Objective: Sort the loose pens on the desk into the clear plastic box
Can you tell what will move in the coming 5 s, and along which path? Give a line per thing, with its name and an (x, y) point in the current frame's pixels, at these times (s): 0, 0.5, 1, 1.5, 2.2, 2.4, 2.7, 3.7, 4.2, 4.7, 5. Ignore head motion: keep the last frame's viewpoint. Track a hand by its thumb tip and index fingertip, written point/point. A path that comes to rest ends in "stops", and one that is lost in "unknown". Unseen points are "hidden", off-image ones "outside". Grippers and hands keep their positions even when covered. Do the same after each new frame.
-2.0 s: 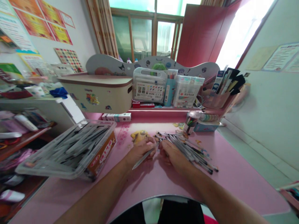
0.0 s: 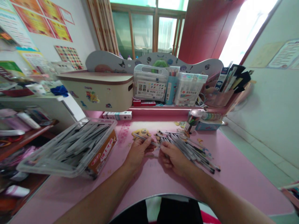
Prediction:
grey gel pen: (148, 141) (147, 141) (145, 140) (142, 151) (151, 154) (155, 155) (154, 152) (73, 122) hidden hidden hidden
grey gel pen: hidden hidden hidden hidden hidden hidden hidden hidden hidden (171, 128) (154, 139)
left hand: (153, 138)/(153, 141) (153, 137)/(153, 141) (146, 134)/(148, 138) (139, 135)/(139, 132) (153, 143)/(155, 146) (159, 149)/(161, 148) (157, 148)/(159, 146) (78, 127)/(78, 127) unknown
right hand: (158, 146)/(163, 149) (159, 145)/(161, 147) (163, 153)/(161, 147) (160, 164)/(163, 163) (164, 152)/(161, 150) (159, 153)/(153, 153) (157, 155)/(152, 151) (176, 133)/(173, 133) (177, 133)/(174, 133) (174, 133)/(174, 133) (158, 146)/(158, 145)

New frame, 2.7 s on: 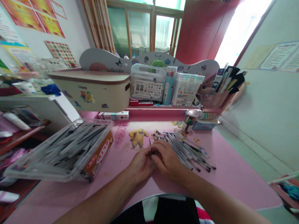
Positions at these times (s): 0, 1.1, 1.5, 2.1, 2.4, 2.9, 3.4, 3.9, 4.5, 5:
grey gel pen: (152, 152) (67, 123) hidden hidden hidden hidden hidden hidden hidden hidden
grey gel pen: hidden hidden hidden (168, 128) (152, 140) (148, 146) (146, 145) (137, 157) (142, 142) (141, 142)
left hand: (155, 148)/(157, 146) (72, 128)/(72, 128) unknown
right hand: (155, 156)/(150, 152) (174, 132)/(170, 133) (174, 132)/(172, 133) (172, 133)/(171, 133) (156, 147)/(156, 146) (149, 153)/(153, 156) (149, 151)/(151, 160) (157, 139)/(158, 150) (154, 145)/(158, 149) (152, 147)/(156, 151)

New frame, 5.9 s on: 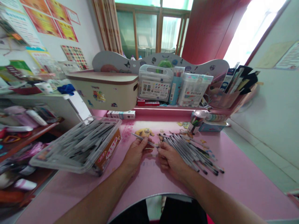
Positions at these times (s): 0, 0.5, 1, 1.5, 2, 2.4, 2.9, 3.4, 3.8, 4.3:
grey gel pen: (146, 141) (146, 141) (146, 141) (144, 140) (146, 140) (147, 141) (144, 152) (154, 149) (151, 155) (153, 157)
left hand: (149, 138)/(150, 141) (150, 138)/(151, 142) (150, 138)/(151, 142) (148, 137)/(149, 140) (149, 137)/(150, 140) (148, 138)/(150, 139) (139, 137)/(139, 134) (155, 145)/(157, 144) (154, 148)/(156, 145) (156, 150)/(158, 146)
right hand: (157, 148)/(161, 150) (158, 146)/(160, 150) (159, 145)/(159, 151) (157, 147)/(162, 149) (159, 150)/(162, 150) (159, 149)/(162, 153) (169, 177)/(173, 178) (159, 165)/(159, 164) (166, 153)/(163, 147) (162, 162)/(148, 146)

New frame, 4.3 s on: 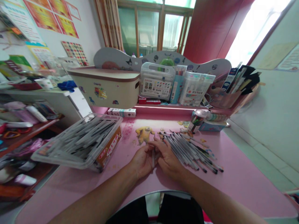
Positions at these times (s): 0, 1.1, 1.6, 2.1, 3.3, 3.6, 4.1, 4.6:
grey gel pen: (154, 155) (92, 110) hidden hidden hidden hidden hidden hidden
grey gel pen: hidden hidden hidden hidden hidden hidden (191, 137) (153, 139)
left hand: (156, 148)/(159, 144) (94, 118)/(99, 116) unknown
right hand: (162, 160)/(149, 144) (164, 151)/(159, 143) (163, 152)/(158, 147) (187, 145)/(180, 144) (186, 134)/(184, 137) (188, 137)/(186, 138) (187, 137)/(184, 134) (160, 142)/(158, 141)

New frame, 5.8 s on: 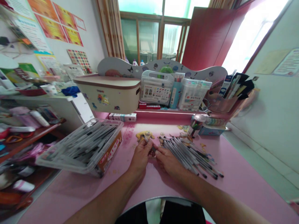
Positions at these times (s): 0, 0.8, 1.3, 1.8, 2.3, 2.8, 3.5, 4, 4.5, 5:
grey gel pen: (151, 145) (149, 144) (149, 144) (148, 144) (143, 144) (148, 147) (148, 141) stops
left hand: (153, 141)/(153, 145) (153, 142)/(153, 146) (154, 142)/(153, 146) (153, 142)/(152, 145) (145, 135)/(143, 134) (154, 148)/(156, 146) (153, 139)/(155, 143) stops
right hand: (152, 151)/(150, 154) (151, 153)/(148, 153) (153, 153)/(150, 156) (153, 154)/(151, 158) (153, 153)/(151, 153) (161, 144)/(163, 157) (161, 144)/(162, 154) (161, 146)/(158, 155) (159, 147)/(159, 156) (157, 147)/(158, 156)

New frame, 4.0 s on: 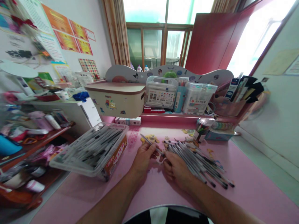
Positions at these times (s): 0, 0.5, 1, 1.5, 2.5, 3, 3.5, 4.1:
grey gel pen: (152, 146) (152, 146) (152, 144) (151, 144) (151, 146) (150, 150) (154, 153) (157, 161)
left hand: (157, 144)/(158, 148) (157, 144)/(157, 148) (158, 144)/(158, 148) (157, 144)/(158, 148) (153, 141)/(153, 141) (147, 147)/(147, 140) (157, 147)/(158, 148) (161, 151)/(164, 149)
right hand: (165, 151)/(163, 160) (164, 151)/(164, 161) (162, 151)/(163, 161) (161, 155)/(164, 159) (161, 163)/(161, 163) (162, 170)/(165, 172) (165, 160)/(165, 154) (165, 160)/(157, 148)

